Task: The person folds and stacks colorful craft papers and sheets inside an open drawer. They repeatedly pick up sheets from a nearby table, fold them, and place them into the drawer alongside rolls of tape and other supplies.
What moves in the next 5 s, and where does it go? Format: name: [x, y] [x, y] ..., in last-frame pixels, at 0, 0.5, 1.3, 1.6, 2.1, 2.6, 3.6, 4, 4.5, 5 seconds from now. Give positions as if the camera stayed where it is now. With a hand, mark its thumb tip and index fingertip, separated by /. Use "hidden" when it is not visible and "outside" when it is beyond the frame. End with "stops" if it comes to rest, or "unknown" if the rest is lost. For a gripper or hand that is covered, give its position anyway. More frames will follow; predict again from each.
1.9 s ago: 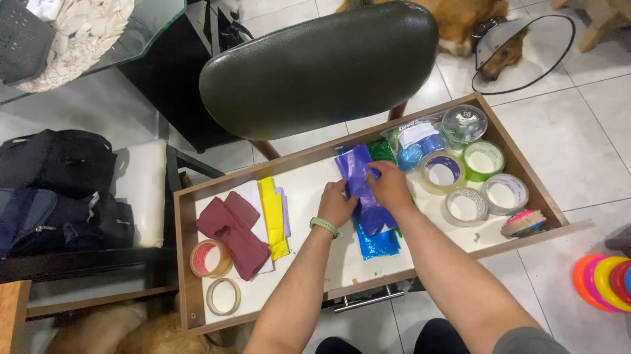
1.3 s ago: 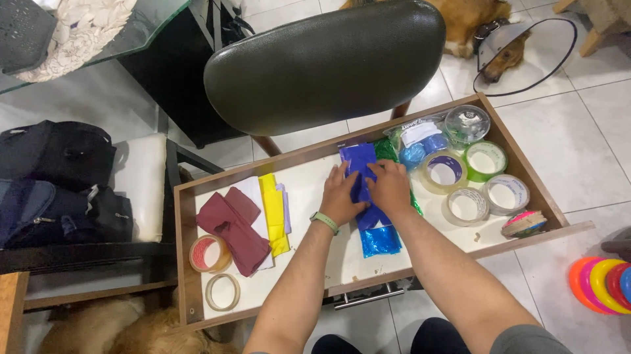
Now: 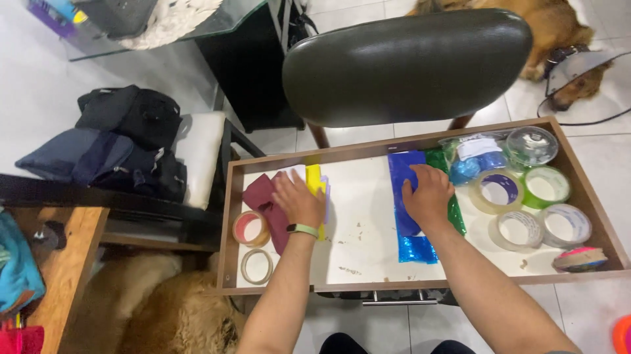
dark blue glossy sheet: [406, 189] [399, 194] [418, 169] [418, 169] [418, 169] [418, 169] [405, 170] [405, 170] [428, 193] [428, 193]
long maroon paper: [268, 208] [276, 212] [366, 207] [387, 208] [385, 214] [401, 215] [375, 205] [375, 205] [373, 204] [351, 198]
small maroon paper: [289, 190] [289, 190] [289, 190] [278, 188] [291, 170] [369, 173] hidden hidden hidden hidden
white folded paper: [294, 173] [294, 173] [294, 173] [294, 173] [294, 173] [294, 173] [294, 173] [294, 173] [294, 173] [298, 215]
left hand: [318, 193]/[293, 170] [295, 194]/[266, 188] [332, 192]/[338, 186] [306, 194]/[282, 186] [284, 183]/[289, 176] [366, 204]/[373, 192] [358, 192]/[355, 184] [354, 193]/[354, 190] [350, 191]/[349, 186] [294, 203]/[271, 196]
right hand: [409, 182]/[412, 169] [409, 184]/[409, 174] [360, 183]/[365, 179] [379, 179]/[387, 175] [377, 177]/[385, 180] [398, 182]/[409, 185] [391, 184]/[394, 178] [394, 180]/[391, 175] [366, 189]/[371, 174] [328, 227]/[327, 206]

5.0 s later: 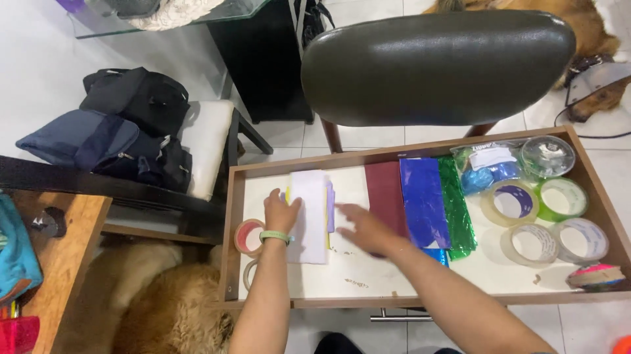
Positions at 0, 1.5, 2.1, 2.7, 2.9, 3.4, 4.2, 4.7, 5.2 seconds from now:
white folded paper: [309, 216] [408, 202] stops
long yellow paper: [327, 214] [318, 218] [355, 212] [347, 207] [346, 209] stops
small yellow paper: hidden hidden hidden hidden [342, 190] [344, 181] [332, 193] [309, 181] [308, 175]
left hand: [302, 201]/[279, 192] [303, 196]/[303, 188] [352, 212]/[349, 192] [329, 214]/[331, 201] [326, 196]/[331, 188] [321, 182]/[328, 171] [324, 201]/[330, 193] [313, 184]/[313, 177] [311, 178]/[309, 169]
right hand: [337, 229]/[337, 207] [424, 186]/[421, 180] [389, 200]/[383, 188] [365, 202]/[360, 194] [368, 210]/[363, 199] [357, 217]/[354, 206] [361, 204]/[363, 195] [358, 190]/[355, 185] [351, 209]/[345, 197]

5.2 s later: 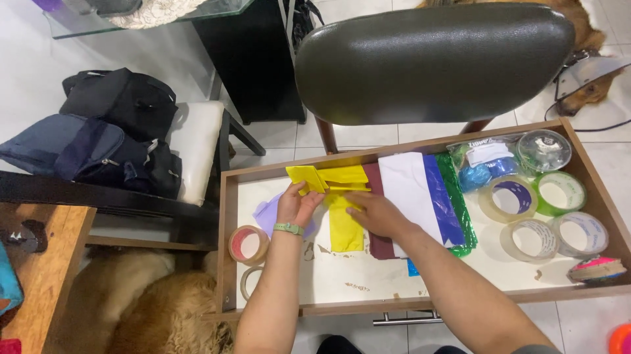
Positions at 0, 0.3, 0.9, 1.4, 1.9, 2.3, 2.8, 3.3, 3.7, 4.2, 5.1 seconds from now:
white folded paper: [408, 201] [408, 201] [408, 201] [401, 207] [402, 207] [404, 208] [394, 211] [372, 225] [372, 226] [373, 219] [371, 217]
small yellow paper: [306, 178] [298, 182] [339, 191] [327, 194] stops
lavender paper: [269, 213] [269, 213] [269, 213] [269, 213] [290, 218] [291, 202] [297, 198] [301, 198] [298, 200] [312, 207] [301, 201]
left hand: [307, 179]/[305, 171] [299, 184]/[297, 175] [336, 223]/[333, 217] [333, 210]/[335, 209] [288, 209]/[286, 201] [294, 191]/[288, 179] [291, 194]/[278, 181] [295, 191]/[287, 181] [289, 195]/[272, 183] [297, 195]/[279, 181] [295, 198]/[278, 199]
right hand: [350, 210]/[343, 199] [349, 217]/[339, 202] [364, 210]/[365, 203] [395, 176]/[407, 159] [406, 182]/[426, 164] [413, 174]/[417, 169] [398, 175]/[396, 170] [371, 195]/[367, 182] [368, 193]/[366, 181] [375, 187]/[375, 177] [376, 191]/[376, 175]

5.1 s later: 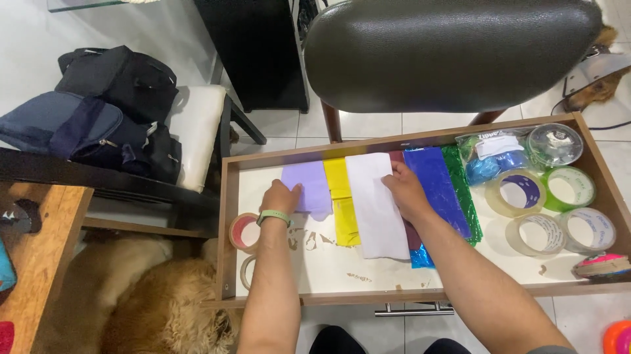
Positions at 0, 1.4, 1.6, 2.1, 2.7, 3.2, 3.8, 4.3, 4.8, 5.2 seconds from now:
white folded paper: [378, 206] [312, 208] [312, 206] [318, 208] [308, 224] stops
lavender paper: [308, 187] [287, 187] stops
left hand: [299, 186]/[281, 187] [294, 185]/[289, 186] [291, 183]/[289, 183] [304, 171]/[289, 171] [346, 192]/[326, 169] [356, 191]/[327, 168] [348, 191]/[320, 168] [344, 192]/[318, 168] [346, 215]/[323, 173] [290, 232]/[265, 186]
right hand: [383, 180]/[383, 164] [347, 211]/[342, 189] [348, 212]/[344, 189] [346, 206]/[345, 186] [386, 176]/[405, 155] [383, 174]/[403, 153] [388, 172]/[409, 154] [382, 173]/[403, 154] [370, 177]/[391, 151] [334, 204]/[352, 174]

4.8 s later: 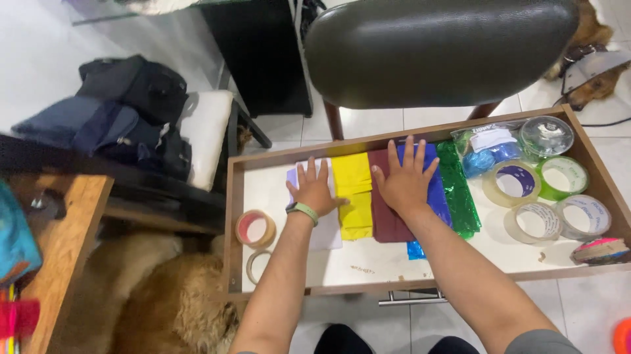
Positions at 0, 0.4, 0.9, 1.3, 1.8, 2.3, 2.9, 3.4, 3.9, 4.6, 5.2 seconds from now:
magenta glossy sheet: hidden outside outside outside outside outside outside outside outside [429, 228] [422, 242]
orange paper: hidden outside outside outside outside outside outside outside outside [459, 164] [464, 165]
mint green paper: hidden outside outside outside outside outside outside outside [244, 29] [432, 181] [417, 149]
left hand: [348, 202]/[326, 164] [295, 216]/[271, 175] [256, 224]/[237, 189] [34, 225]/outside outside outside outside outside outside [417, 164]/[397, 150] [426, 218]/[409, 192]
right hand: [370, 165]/[390, 142] [337, 192]/[353, 163] [301, 190]/[321, 157] [119, 221]/[103, 189] outside outside outside outside [238, 7]/outside [495, 149]/[464, 148] [464, 163]/[461, 149]

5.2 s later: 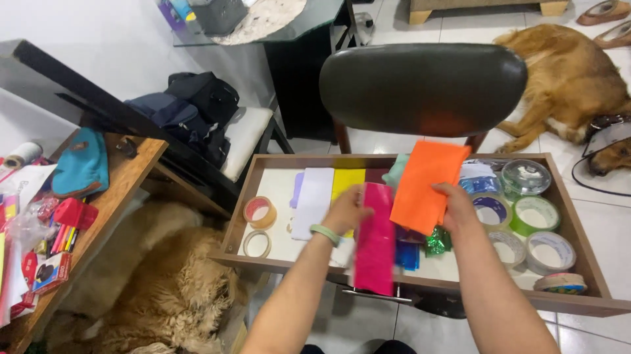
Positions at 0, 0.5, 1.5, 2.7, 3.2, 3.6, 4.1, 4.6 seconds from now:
magenta glossy sheet: [375, 238] [295, 214] [290, 200] stops
orange paper: [429, 187] [378, 188] [359, 191] [335, 206] [335, 215] stops
mint green paper: [396, 171] [345, 188] [304, 172] [314, 173] [341, 176] [330, 171] [328, 173] [306, 173]
left hand: [378, 216]/[371, 195] [300, 206]/[287, 184] [302, 171]/[296, 161] [309, 178]/[300, 164] [326, 177]/[324, 171] [297, 168]/[305, 163] [288, 168]/[302, 163] [250, 170]/[262, 167]
right hand: [429, 185]/[431, 175] [378, 183]/[381, 170] [362, 178]/[362, 178] [353, 175]/[354, 175] [359, 185]/[358, 177] [369, 169]/[361, 169] [375, 166]/[360, 165] [361, 186]/[371, 180]

